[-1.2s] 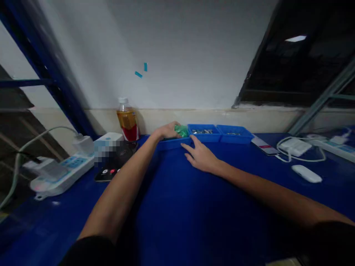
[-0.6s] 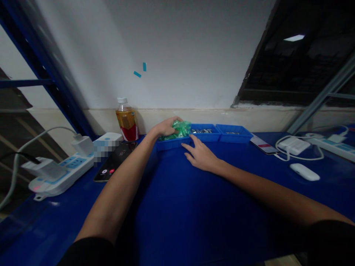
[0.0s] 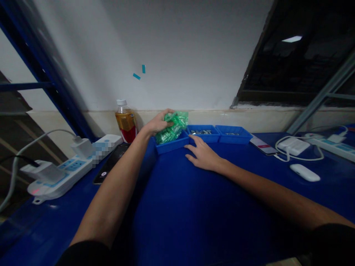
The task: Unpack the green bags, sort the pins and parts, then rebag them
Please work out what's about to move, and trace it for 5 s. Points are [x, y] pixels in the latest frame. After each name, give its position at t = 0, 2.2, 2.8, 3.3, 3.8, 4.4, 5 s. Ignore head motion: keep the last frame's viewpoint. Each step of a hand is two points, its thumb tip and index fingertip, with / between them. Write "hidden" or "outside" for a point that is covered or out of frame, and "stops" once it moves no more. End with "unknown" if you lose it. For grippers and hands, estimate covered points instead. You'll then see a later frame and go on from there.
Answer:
bunch of green plastic bags: [172, 127] [201, 176] stops
small green plastic bag: hidden hidden [166, 138] [195, 144] [195, 157] [185, 156] [185, 156]
blue plastic bin: [172, 144] [172, 144] [172, 144] [172, 144] [172, 144] [169, 135] [168, 136]
right hand: [187, 156]/[185, 147] [217, 161]/[219, 149] [217, 161]/[218, 149] [217, 161]/[219, 149] [221, 155]/[223, 145] [223, 151]/[223, 145] [225, 153]/[215, 162]

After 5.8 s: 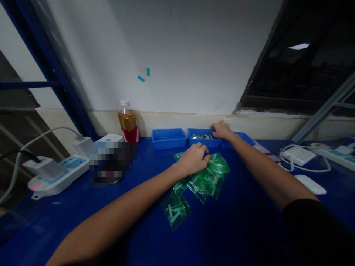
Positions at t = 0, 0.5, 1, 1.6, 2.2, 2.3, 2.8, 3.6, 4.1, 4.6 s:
blue plastic bin for metal pins: [204, 138] [207, 136] [221, 138] [223, 148] [224, 152] [225, 152] [223, 155] [219, 156] stops
left hand: [210, 156]/[208, 153] [208, 158]/[204, 157] [198, 175]/[193, 168] [211, 150]/[202, 137] [235, 159]/[227, 151] [235, 159]/[227, 150] [231, 161]/[220, 158] [237, 166]/[222, 165] [236, 166]/[225, 168] [236, 166]/[219, 170]
right hand: [213, 133]/[212, 130] [217, 129]/[217, 127] [240, 125]/[237, 121] [244, 132]/[239, 129] [243, 140]/[238, 136] [242, 141]/[238, 137] [237, 146]/[233, 142] [234, 148]/[230, 145] stops

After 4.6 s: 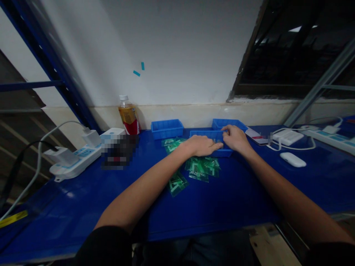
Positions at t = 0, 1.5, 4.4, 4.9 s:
left hand: [225, 145]/[212, 153] [189, 133]/[186, 134] [220, 144]/[210, 139] [220, 142]/[210, 142]

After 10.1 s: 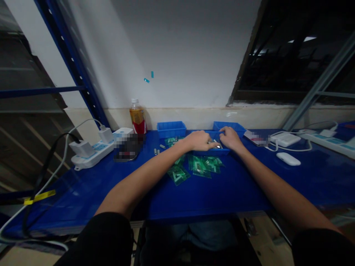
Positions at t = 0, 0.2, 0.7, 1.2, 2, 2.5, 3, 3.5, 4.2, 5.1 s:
blue plastic bin for metal pins: [211, 142] [213, 142] [216, 140] [214, 141] [215, 139] [215, 138] [215, 139] [215, 138] [217, 135] [216, 132]
left hand: [221, 143]/[207, 147] [199, 127]/[191, 135] [190, 134]/[185, 136] [195, 131]/[191, 132] [233, 152]/[226, 141] [233, 154]/[225, 140] [235, 153]/[224, 139] [232, 150]/[216, 139] [213, 131]/[213, 126] [196, 127]/[198, 130]
right hand: [222, 135]/[219, 132] [225, 134]/[224, 132] [228, 134]/[226, 132] [228, 134]/[227, 131] [230, 131]/[227, 129] [229, 131]/[227, 129] [228, 131]/[226, 129] [229, 131]/[227, 129] [231, 128]/[229, 126] [232, 124]/[230, 120]

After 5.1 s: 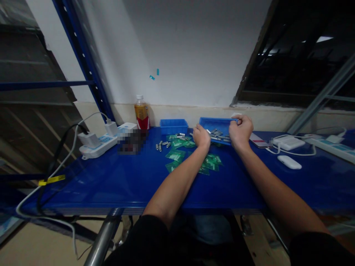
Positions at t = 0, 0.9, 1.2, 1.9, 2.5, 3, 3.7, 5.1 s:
blue plastic bin for metal pins: [217, 131] [233, 130] [238, 127] [238, 129] [217, 132] [205, 132] [205, 131] hidden
left hand: [198, 126]/[200, 128] [219, 147]/[214, 141] [228, 146]/[222, 138] [230, 150]/[225, 145] [191, 148]/[190, 144] [198, 152]/[197, 149] [199, 154]/[199, 149] [215, 139]/[208, 137]
right hand: [234, 124]/[232, 119] [253, 124]/[251, 120] [259, 124]/[259, 119] [261, 124]/[260, 120] [237, 127]/[235, 124] [223, 129]/[223, 126] [221, 132]/[221, 129] unknown

